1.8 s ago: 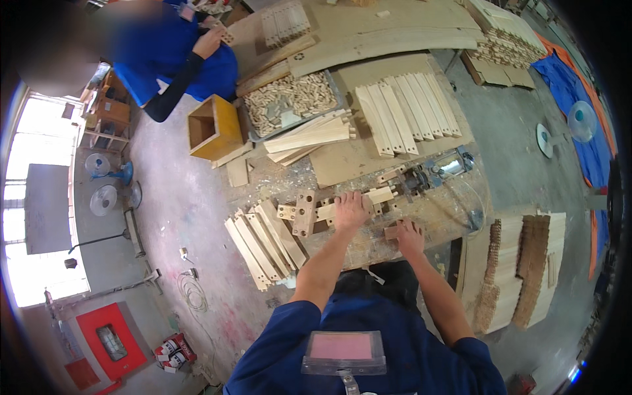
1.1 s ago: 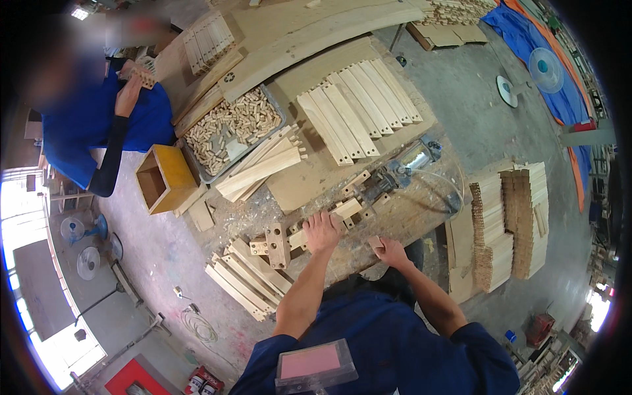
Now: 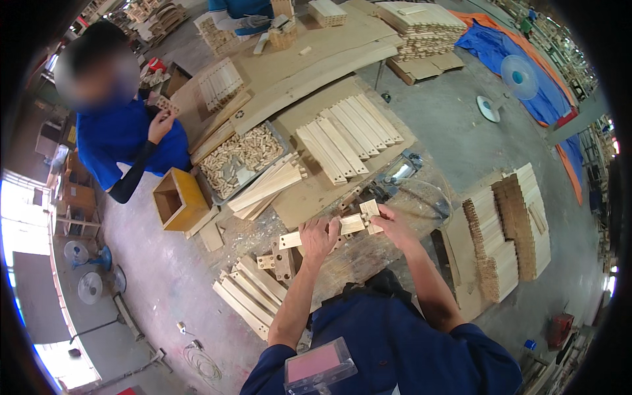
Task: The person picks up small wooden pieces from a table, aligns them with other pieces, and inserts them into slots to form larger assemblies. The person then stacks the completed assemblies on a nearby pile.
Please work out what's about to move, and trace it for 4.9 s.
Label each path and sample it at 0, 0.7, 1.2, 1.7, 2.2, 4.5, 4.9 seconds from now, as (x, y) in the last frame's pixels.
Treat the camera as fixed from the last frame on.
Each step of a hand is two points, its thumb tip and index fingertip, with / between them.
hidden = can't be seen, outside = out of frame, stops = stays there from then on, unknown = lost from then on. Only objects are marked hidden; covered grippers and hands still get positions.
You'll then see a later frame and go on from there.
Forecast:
small wooden block: (371, 216) (340, 221) (349, 200) (395, 205) (432, 246) (357, 220) (349, 203)
drilled wooden slat: (324, 231) (301, 245) (307, 210) (323, 240) (324, 237) (312, 240) (331, 201)
left hand: (335, 220)/(329, 227) (308, 230)/(305, 237) (302, 207)/(308, 215) (333, 225)/(330, 225) (334, 226)/(327, 229) (321, 228)/(318, 233) (330, 204)/(324, 194)
right hand: (372, 220)/(369, 209) (343, 226)/(336, 218) (344, 197)/(341, 192) (393, 200)/(390, 198) (432, 240)/(430, 237) (358, 218)/(352, 213) (346, 206)/(344, 201)

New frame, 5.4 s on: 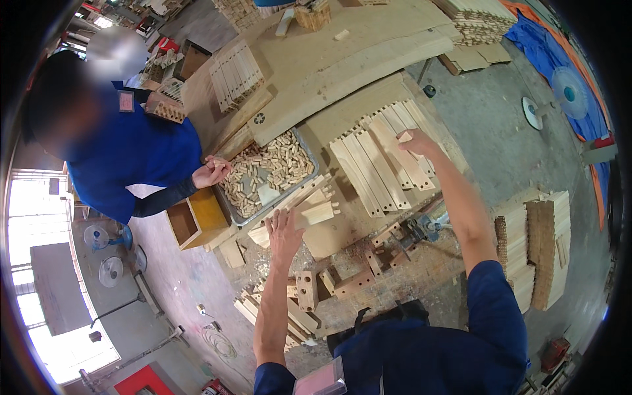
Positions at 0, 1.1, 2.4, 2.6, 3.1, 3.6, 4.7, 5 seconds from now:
small wooden block: (404, 137) (420, 184) (433, 283) (437, 306) (438, 318) (435, 302) (418, 274) (411, 269)
drilled wooden slat: (400, 151) (390, 167) hidden hidden hidden hidden hidden hidden
drilled wooden slat: (293, 222) (295, 223) (324, 222) (310, 211) (360, 259) (356, 265) (359, 262) (355, 272)
left hand: (304, 231)/(293, 206) (368, 192)/(353, 192) (332, 231)/(333, 212) (318, 218)/(318, 202) (374, 262)/(371, 249) (367, 261)/(358, 262) (369, 261)/(361, 260) (373, 274)/(361, 273)
right hand: (399, 149)/(397, 140) (408, 214)/(402, 178) (420, 287)/(432, 265) (426, 310)/(438, 293) (426, 319)/(442, 301) (425, 304)/(434, 296) (417, 266)/(417, 257) (412, 259)/(409, 250)

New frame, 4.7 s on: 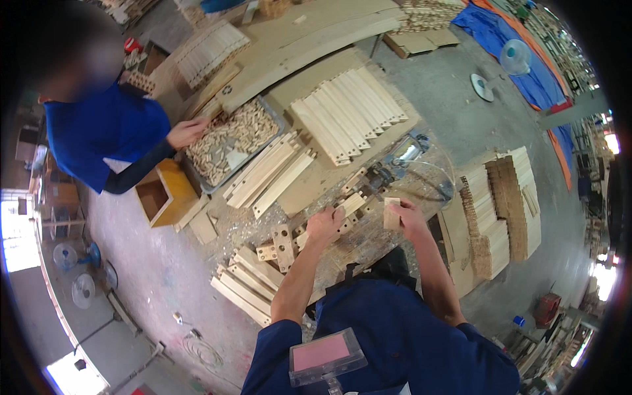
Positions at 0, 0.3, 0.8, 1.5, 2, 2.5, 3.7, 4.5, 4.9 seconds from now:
small wooden block: (392, 213) (385, 205) (373, 208) (359, 186) (383, 161) (354, 97) (439, 234) (410, 213) (399, 217)
drilled wooden slat: (331, 218) (329, 222) (325, 231) (318, 220) (366, 157) (356, 111) hidden hidden hidden
drilled wooden slat: (283, 184) (283, 184) (283, 184) (283, 184) (283, 184) (284, 187) (328, 223) stops
left hand: (341, 208)/(332, 213) (349, 213)/(336, 219) (342, 219)/(333, 224) (328, 201)/(324, 204) (358, 155)/(350, 142) (290, 192)/(279, 176) (339, 211)/(329, 212) stops
right hand: (390, 203)/(388, 198) (384, 194)/(379, 188) (368, 197)/(363, 193) (355, 173)/(347, 173) (366, 140)/(364, 145) (345, 102)/(352, 89) (439, 208)/(433, 210) (406, 186)/(400, 190) (401, 192)/(389, 197)

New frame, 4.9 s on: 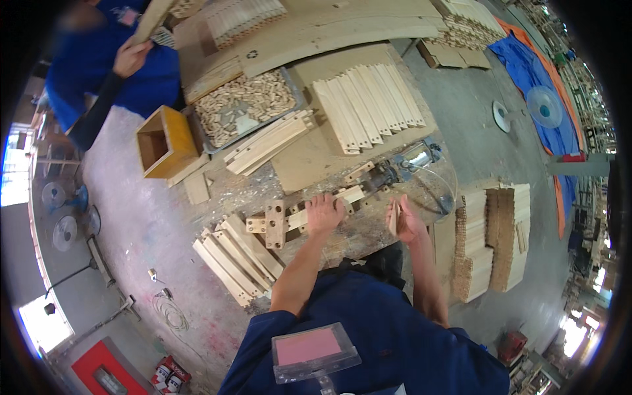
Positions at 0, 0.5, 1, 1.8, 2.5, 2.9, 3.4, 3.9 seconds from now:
small wooden block: (394, 218) (394, 211) (381, 201) (392, 99) (385, 99) (387, 100) (433, 175) (413, 250)
drilled wooden slat: (324, 208) (338, 207) (332, 206) (394, 104) (392, 95) hidden hidden hidden
drilled wooden slat: hidden hidden hidden (273, 140) (289, 155) (342, 187) (322, 208) (322, 208)
left hand: (338, 199)/(328, 200) (356, 204)/(344, 205) (347, 198)/(338, 198) (298, 149)/(281, 132) (296, 163)/(289, 146) (345, 186)/(345, 175) (340, 198)/(326, 200) (338, 200)/(324, 201)
right hand: (402, 194)/(388, 196) (396, 201)/(392, 195) (379, 190)/(372, 187) (384, 101)/(387, 98) (381, 100)/(389, 98) (380, 102)/(389, 98) (431, 143)/(424, 144) (436, 227)/(415, 229)

